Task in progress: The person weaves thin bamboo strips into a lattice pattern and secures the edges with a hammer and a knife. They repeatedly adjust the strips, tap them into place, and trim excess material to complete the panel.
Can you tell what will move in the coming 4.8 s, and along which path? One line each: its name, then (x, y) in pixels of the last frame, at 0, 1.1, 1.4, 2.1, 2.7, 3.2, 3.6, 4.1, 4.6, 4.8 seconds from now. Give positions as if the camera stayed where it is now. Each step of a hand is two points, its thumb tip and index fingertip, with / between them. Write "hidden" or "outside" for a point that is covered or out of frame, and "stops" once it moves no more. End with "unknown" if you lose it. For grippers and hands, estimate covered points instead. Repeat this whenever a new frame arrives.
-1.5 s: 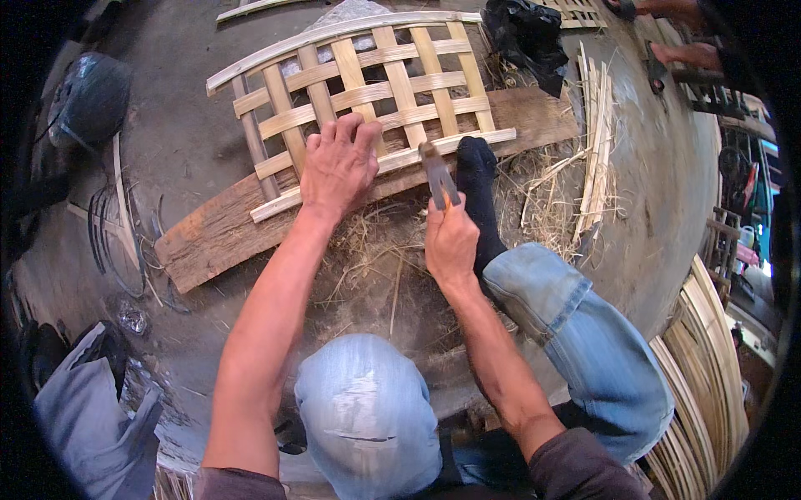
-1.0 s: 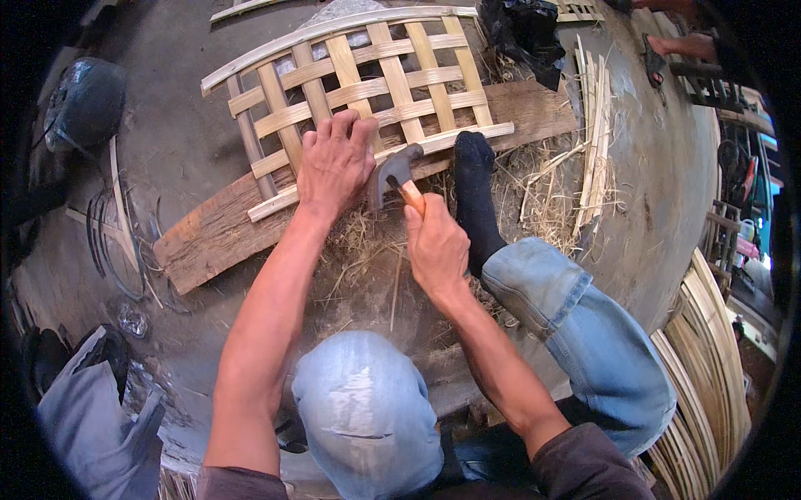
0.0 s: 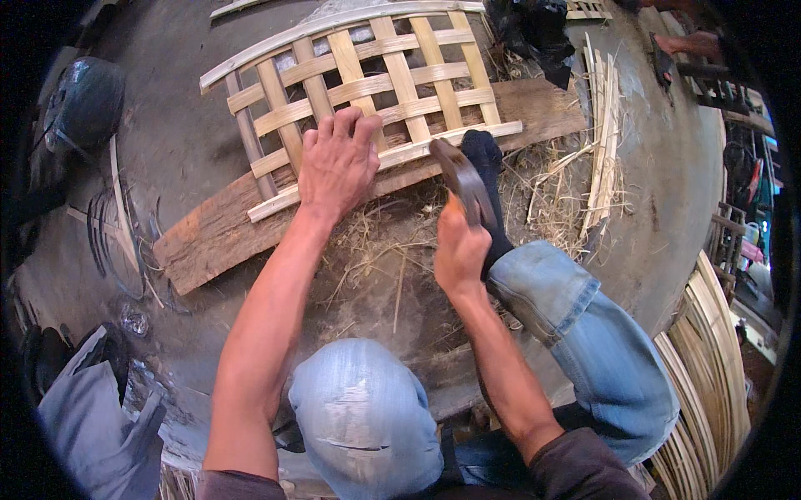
claw hammer with orange and teal handle: (458, 203) (448, 171) (473, 170) (579, 85) (519, 251) stops
left hand: (371, 148)/(376, 122) (369, 147)/(372, 120) (368, 146)/(372, 120) (371, 145)/(376, 117) (355, 161)/(354, 122) (339, 115)/(324, 88) (486, 195)/(487, 151) (510, 250)/(517, 218) (473, 194)/(475, 168) (478, 143)/(476, 120)
right hand: (448, 210)/(446, 204) (444, 177)/(448, 188) (460, 173)/(456, 194) (586, 93)/(581, 107) (511, 223)/(518, 205) (470, 178)/(455, 135) (530, 34)/(532, 33) (525, 30)/(522, 30) (574, 105)/(571, 109) (539, 125)/(536, 127)

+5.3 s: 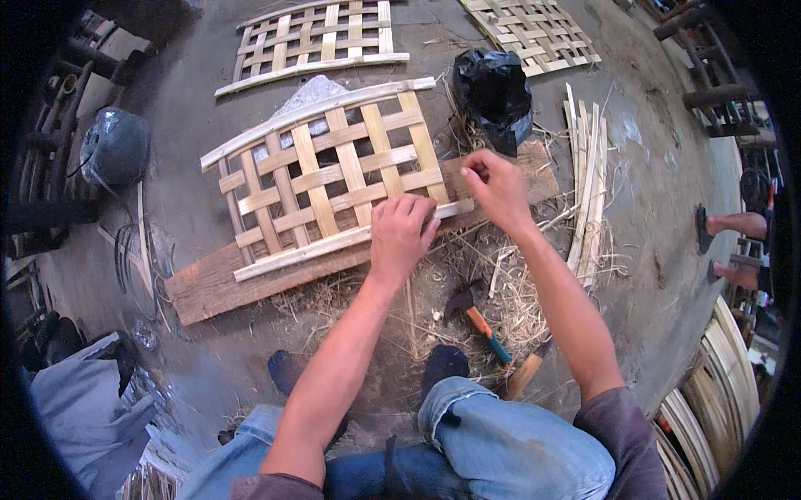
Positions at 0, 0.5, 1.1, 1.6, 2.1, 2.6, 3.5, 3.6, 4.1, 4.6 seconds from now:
right hand: (465, 171)/(466, 167) (425, 110)/(423, 104) (424, 110)/(430, 107) (469, 201)/(472, 184) (465, 210)/(470, 194) (464, 206)/(458, 196) (451, 207)/(450, 198) stops

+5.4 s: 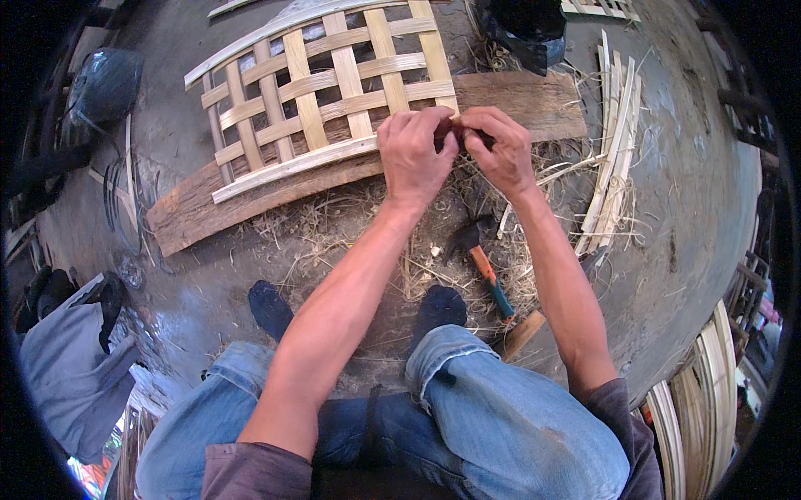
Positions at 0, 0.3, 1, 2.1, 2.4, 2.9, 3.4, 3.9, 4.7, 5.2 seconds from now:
woven bamboo lattice panel: (325, 82) (328, 84) (329, 80) (343, 83) (341, 85) (334, 84) (327, 82) stops
claw hammer with orange and teal handle: (483, 265) (483, 265) (483, 265) (483, 265) (483, 265) (490, 258) (533, 216) (512, 156) (517, 139) (514, 135)
left hand: (447, 134)/(446, 113) (448, 128)/(447, 110) (449, 128)/(446, 121) (448, 125)/(441, 118) (446, 128)/(444, 122) (445, 129)/(443, 125) (446, 126)/(437, 104) (449, 128)/(439, 107) (437, 142)/(434, 115) (435, 139)/(427, 121)
right hand: (467, 135)/(464, 121) (469, 135)/(468, 116) (479, 131)/(477, 116) (475, 131)/(475, 115) (475, 131)/(475, 115) (477, 252)/(489, 240) (519, 207)/(515, 207) (492, 141)/(492, 134) (481, 132)/(501, 119) (479, 131)/(492, 119)

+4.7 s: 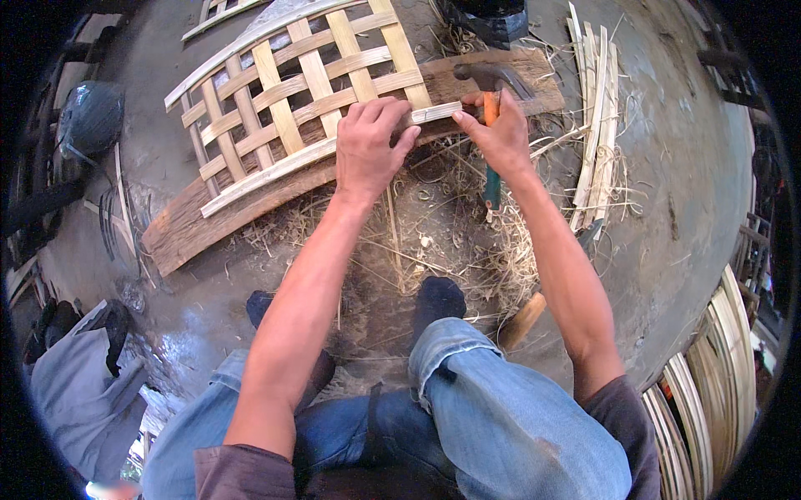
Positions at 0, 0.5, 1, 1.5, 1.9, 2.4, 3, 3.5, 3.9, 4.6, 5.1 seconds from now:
claw hammer with orange and teal handle: (492, 115) (489, 111) (493, 110) (481, 141) (476, 132) (505, 151) (491, 160) (487, 130) (471, 133) (465, 117) (462, 113)
right hand: (455, 113)/(474, 98) (453, 113)/(465, 99) (461, 111)/(473, 102) (471, 140)/(467, 135) (468, 133)/(466, 127) (475, 147)/(468, 140) (468, 158)/(464, 145) (461, 132)/(461, 132) (457, 130)/(461, 131) (449, 116)/(467, 126) (453, 115)/(468, 122)

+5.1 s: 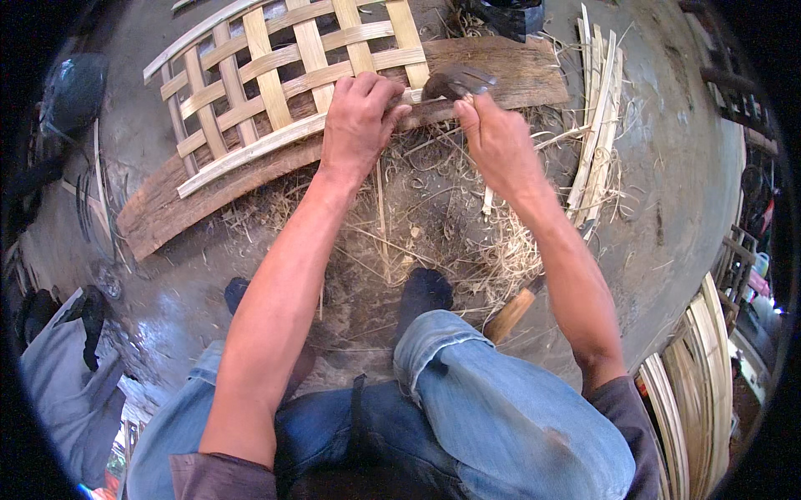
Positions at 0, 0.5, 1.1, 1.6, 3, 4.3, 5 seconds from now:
woven bamboo lattice panel: (285, 62) (286, 62) (287, 65) (281, 59) (267, 66) (253, 68) (289, 174)
claw hammer with orange and teal handle: (471, 105) (464, 95) (474, 104) (488, 222) (493, 228) stops
left hand: (405, 109)/(401, 89) (406, 109)/(398, 92) (406, 109)/(399, 90) (149, 147)/(153, 127) (181, 115)/(184, 125) (152, 118)/(163, 117) (189, 235)/(181, 221)
right hand: (460, 106)/(473, 115) (453, 103)/(469, 113) (468, 118)/(481, 121) (484, 212)/(498, 199) outside/(413, 8) outside (516, 113)/(493, 113)

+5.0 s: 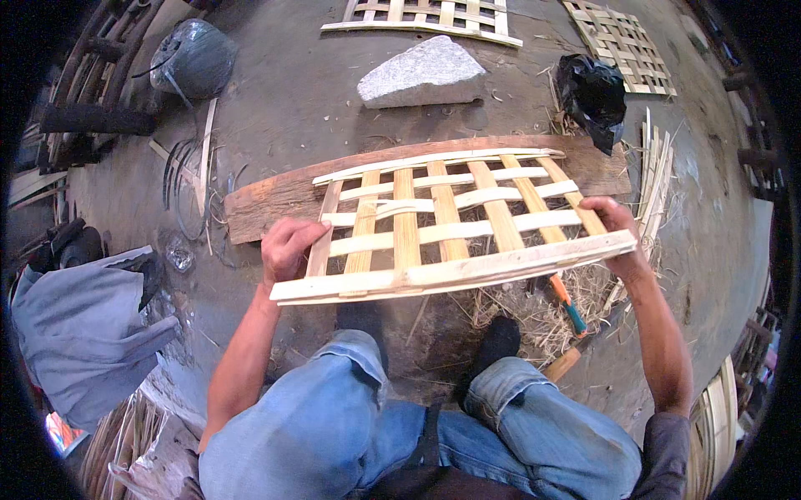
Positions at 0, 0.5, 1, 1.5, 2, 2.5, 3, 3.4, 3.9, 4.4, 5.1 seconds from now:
woven bamboo lattice panel: (451, 219) (439, 213) (440, 218) (440, 218) (445, 218) (444, 219) (445, 222) (443, 220) (430, 217) (436, 216) (438, 208)
claw hammer with orange and teal handle: (561, 291) (561, 291) (561, 291) (561, 291) (593, 294) (591, 220) (574, 178) (560, 213) (544, 219) (554, 240) (555, 203)
left hand: (322, 239)/(323, 225) (312, 244)/(316, 238) (398, 142)/(401, 135) (470, 120)/(467, 113) (498, 143)/(490, 135) (503, 153)/(493, 139) (501, 151)/(496, 144) (499, 150)/(490, 142) (486, 142)/(477, 134) (495, 145)/(477, 133) (487, 136)/(476, 124)
right hand: (599, 209)/(582, 204) (537, 243)/(537, 240) (532, 241)/(530, 237) (568, 292)/(573, 284) (585, 300)/(594, 295) (584, 228)/(583, 222) (567, 183)/(567, 186) (537, 212)/(549, 203) (541, 235)/(548, 227) (529, 250)/(540, 238) (534, 208)/(546, 203)

